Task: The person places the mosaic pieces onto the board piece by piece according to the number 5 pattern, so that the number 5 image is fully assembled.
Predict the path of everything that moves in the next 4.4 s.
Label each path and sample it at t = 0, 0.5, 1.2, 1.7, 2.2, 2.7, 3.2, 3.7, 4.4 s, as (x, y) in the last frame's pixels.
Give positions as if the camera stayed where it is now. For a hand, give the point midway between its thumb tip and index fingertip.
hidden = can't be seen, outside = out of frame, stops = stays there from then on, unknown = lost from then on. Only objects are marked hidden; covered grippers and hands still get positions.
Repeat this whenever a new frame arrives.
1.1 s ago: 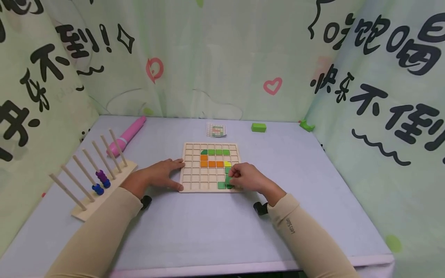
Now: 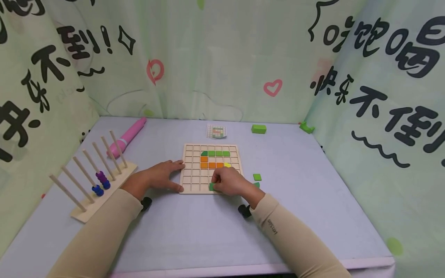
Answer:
dark green quarter-circle tile: (257, 185) (257, 185) (257, 185) (257, 185) (257, 186) (257, 188) (241, 185) (210, 185) (204, 186)
right hand: (221, 185) (219, 184) (239, 181) (258, 185) (261, 186) (263, 189) (247, 184) (218, 183) (211, 184)

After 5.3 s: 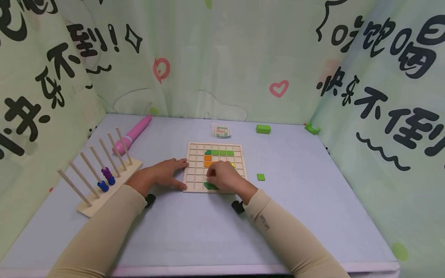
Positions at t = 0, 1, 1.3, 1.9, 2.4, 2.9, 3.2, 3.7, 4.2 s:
lime green square tile: (261, 177) (261, 176) (260, 176) (261, 176) (251, 173) (230, 170) (219, 171) (207, 175) hidden
right hand: (214, 179) (254, 172) (264, 174) (266, 176) (258, 172) (237, 169) (226, 170) (216, 173) unknown

